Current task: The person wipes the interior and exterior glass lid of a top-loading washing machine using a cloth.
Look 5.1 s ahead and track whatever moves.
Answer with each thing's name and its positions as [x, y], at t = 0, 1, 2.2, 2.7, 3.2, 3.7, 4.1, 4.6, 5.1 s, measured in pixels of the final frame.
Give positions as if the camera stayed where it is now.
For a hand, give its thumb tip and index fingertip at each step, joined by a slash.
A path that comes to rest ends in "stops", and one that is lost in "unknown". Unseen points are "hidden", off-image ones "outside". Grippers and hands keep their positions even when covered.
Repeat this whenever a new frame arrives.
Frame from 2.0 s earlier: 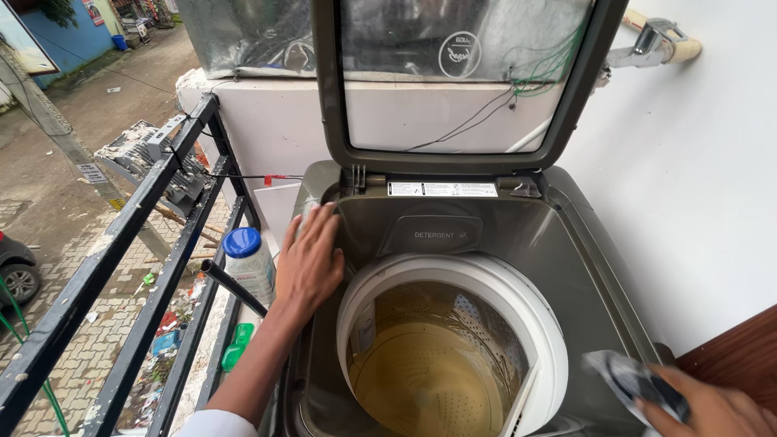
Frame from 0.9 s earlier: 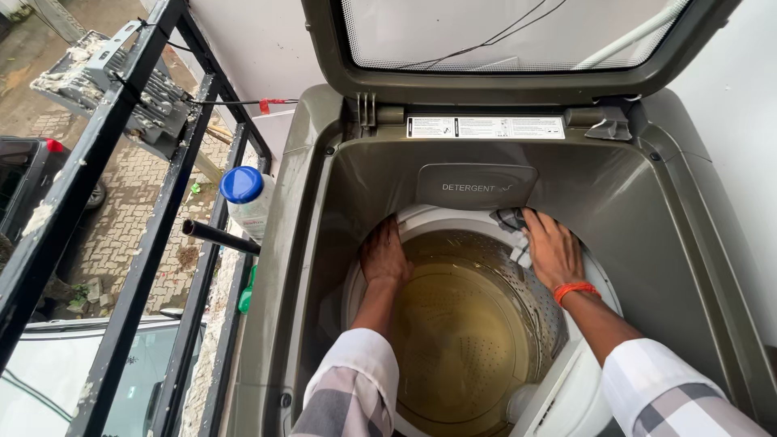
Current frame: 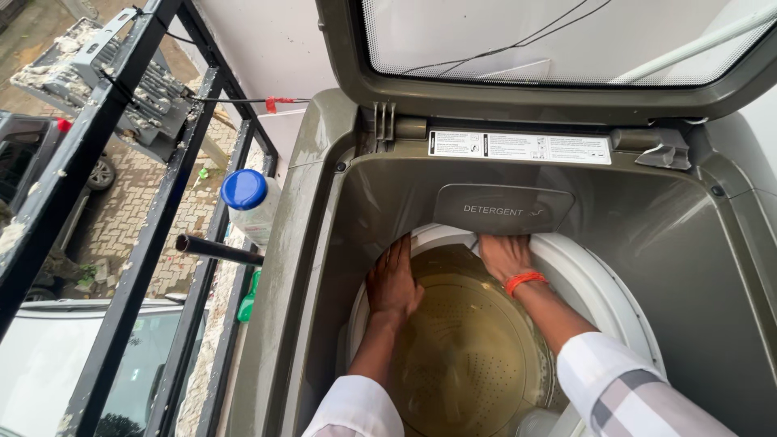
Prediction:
grey checked cloth: [480, 246] [566, 263] [443, 246] [508, 250] [556, 343] [527, 289] [433, 260] [480, 275] [533, 292]
washing machine drum with white rim: [486, 346] [477, 342] [486, 332] [486, 328] [480, 331] [486, 326] [476, 321] [481, 327] [486, 326]
left hand: [420, 282]/[404, 232] [422, 285]/[401, 230] [424, 257]/[400, 225] [428, 269]/[401, 227] [425, 274]/[396, 227] [420, 275]/[403, 227] [418, 261]/[401, 229] [409, 249]/[403, 228] [408, 250]/[401, 228]
right hand: [484, 235]/[486, 225] [559, 284]/[588, 247] [486, 271]/[450, 229] [519, 268]/[507, 232] [565, 320]/[586, 311] [538, 280]/[550, 252] [443, 274]/[441, 235] [404, 378]/[398, 361] [533, 403]/[532, 397]

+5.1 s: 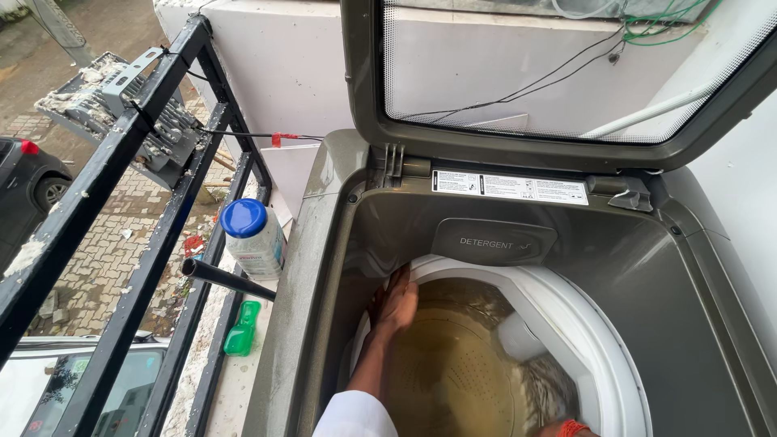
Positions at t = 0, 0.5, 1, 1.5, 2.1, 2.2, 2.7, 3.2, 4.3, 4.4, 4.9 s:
grey checked cloth: [529, 329] [585, 348] [568, 373] [549, 400] [530, 320] [511, 313] [502, 300] [506, 306] hidden hidden hidden
washing machine drum with white rim: [486, 362] [480, 371] [482, 372] [486, 367] [484, 360] [486, 360] [490, 374] [485, 372] [485, 377] [488, 374] [490, 380]
left hand: [412, 284]/[404, 263] [412, 287]/[404, 261] [415, 295]/[404, 260] [419, 302]/[407, 260] [424, 324]/[404, 261] [423, 323]/[406, 261] [422, 314]/[407, 259] [421, 314]/[407, 258] [424, 279]/[400, 270] [428, 289]/[403, 264] [426, 300]/[416, 260]
right hand: outside [561, 409]/[553, 390] outside [548, 397]/[540, 384] [530, 291]/[542, 274] [510, 282]/[518, 268] [509, 285]/[509, 265] [510, 289]/[518, 262] [403, 329]/[404, 314] [387, 337]/[387, 320] outside/[380, 427]

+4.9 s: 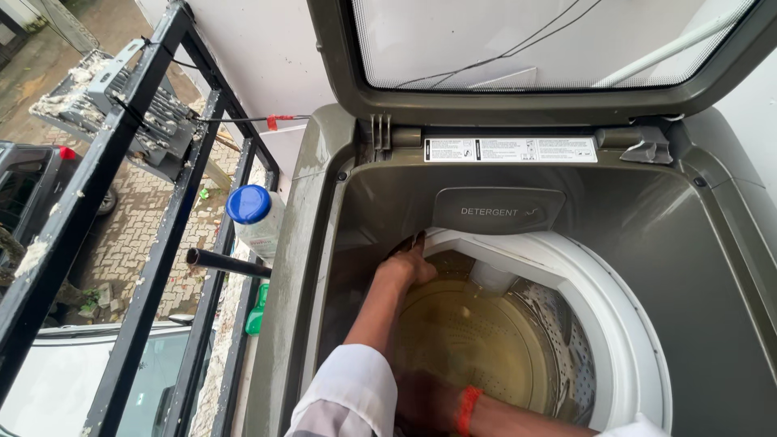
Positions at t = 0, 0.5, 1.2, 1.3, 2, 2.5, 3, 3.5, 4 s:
grey checked cloth: hidden hidden hidden [601, 397] [628, 372] [529, 428] [598, 287] [585, 277] [536, 242]
right hand: [397, 407]/[391, 395] [394, 391]/[393, 382] outside outside outside/[615, 412] [551, 433]/[519, 418] [581, 323]/[586, 261] [567, 297]/[615, 258] [524, 250]/[536, 229]

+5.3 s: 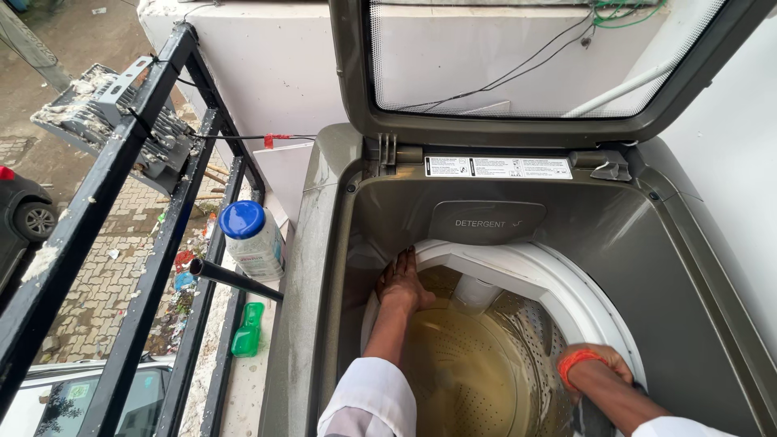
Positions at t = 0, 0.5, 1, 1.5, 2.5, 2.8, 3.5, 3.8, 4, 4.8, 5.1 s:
grey checked cloth: [592, 413] [559, 347] [525, 278] [504, 278] [490, 279] [442, 282] [547, 294] [582, 387] [586, 416] outside outside
washing machine drum with white rim: [492, 352] [493, 351] [490, 338] [492, 336] [490, 329] [493, 330] [486, 344] [488, 351] [492, 352] [494, 364] [494, 367]
right hand: [598, 397]/[606, 382] outside/[519, 418] [529, 291]/[550, 260] [506, 298]/[513, 256] [489, 284]/[491, 257] [460, 284]/[441, 253] [556, 320]/[553, 306] [576, 354]/[572, 346] [593, 409]/[585, 386] outside outside/[409, 426]

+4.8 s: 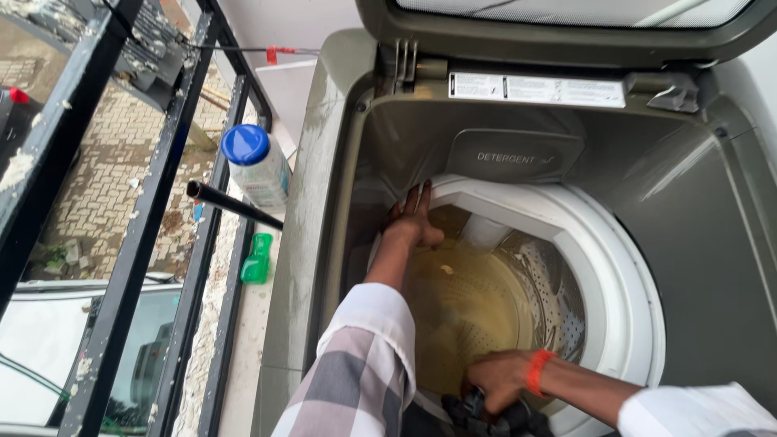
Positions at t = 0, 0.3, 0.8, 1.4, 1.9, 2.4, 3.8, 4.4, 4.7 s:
grey checked cloth: [492, 415] [428, 379] [480, 415] [595, 373] [468, 391] [394, 335] [418, 387] [380, 293] [390, 341]
washing machine drum with white rim: [504, 306] [503, 309] [504, 308] [511, 307] [513, 298] [511, 294] [512, 289] [509, 300] [506, 301]
left hand: [436, 243]/[426, 181] [433, 244]/[425, 184] [429, 249]/[425, 186] [436, 228]/[428, 192] [439, 214]/[428, 191] [456, 220]/[440, 217] [424, 237]/[419, 207] [415, 239]/[414, 208] [415, 234]/[415, 205]
right hand: [491, 419]/[477, 406] [421, 371]/[413, 358] [488, 429]/[469, 409] [586, 348]/[577, 338] [477, 410]/[476, 393] [400, 331]/[392, 318] [410, 387]/[404, 391] [380, 258]/[378, 259] [382, 331]/[379, 328]

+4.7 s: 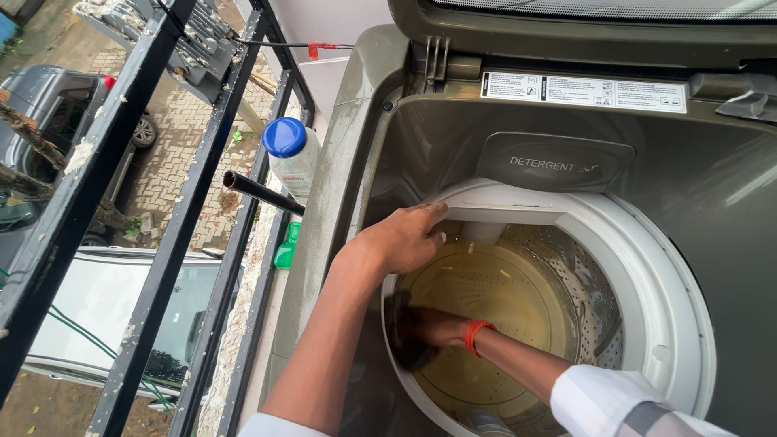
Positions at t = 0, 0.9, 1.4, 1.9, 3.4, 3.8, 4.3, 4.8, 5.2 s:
grey checked cloth: [410, 340] [486, 276] [529, 240] [468, 210] [548, 196] [490, 198] [448, 197] [414, 324] [422, 376]
washing machine drum with white rim: [532, 316] [527, 323] [525, 312] [538, 305] [542, 296] [542, 293] [538, 300] [539, 317] [545, 311]
left hand: [438, 237]/[441, 206] [442, 250]/[441, 212] [445, 253]/[440, 220] [449, 254]/[445, 217] [449, 239]/[432, 187] [463, 250]/[431, 193] [452, 213]/[425, 202] [464, 241]/[425, 214] [455, 246]/[421, 219]
right hand: [403, 330]/[400, 326] [607, 397]/[597, 383] [541, 238]/[564, 219] [476, 222]/[483, 193] [571, 179]/[608, 181] [495, 180]/[515, 172] [444, 187]/[436, 188] [393, 297]/[384, 282] [434, 385]/[402, 371]

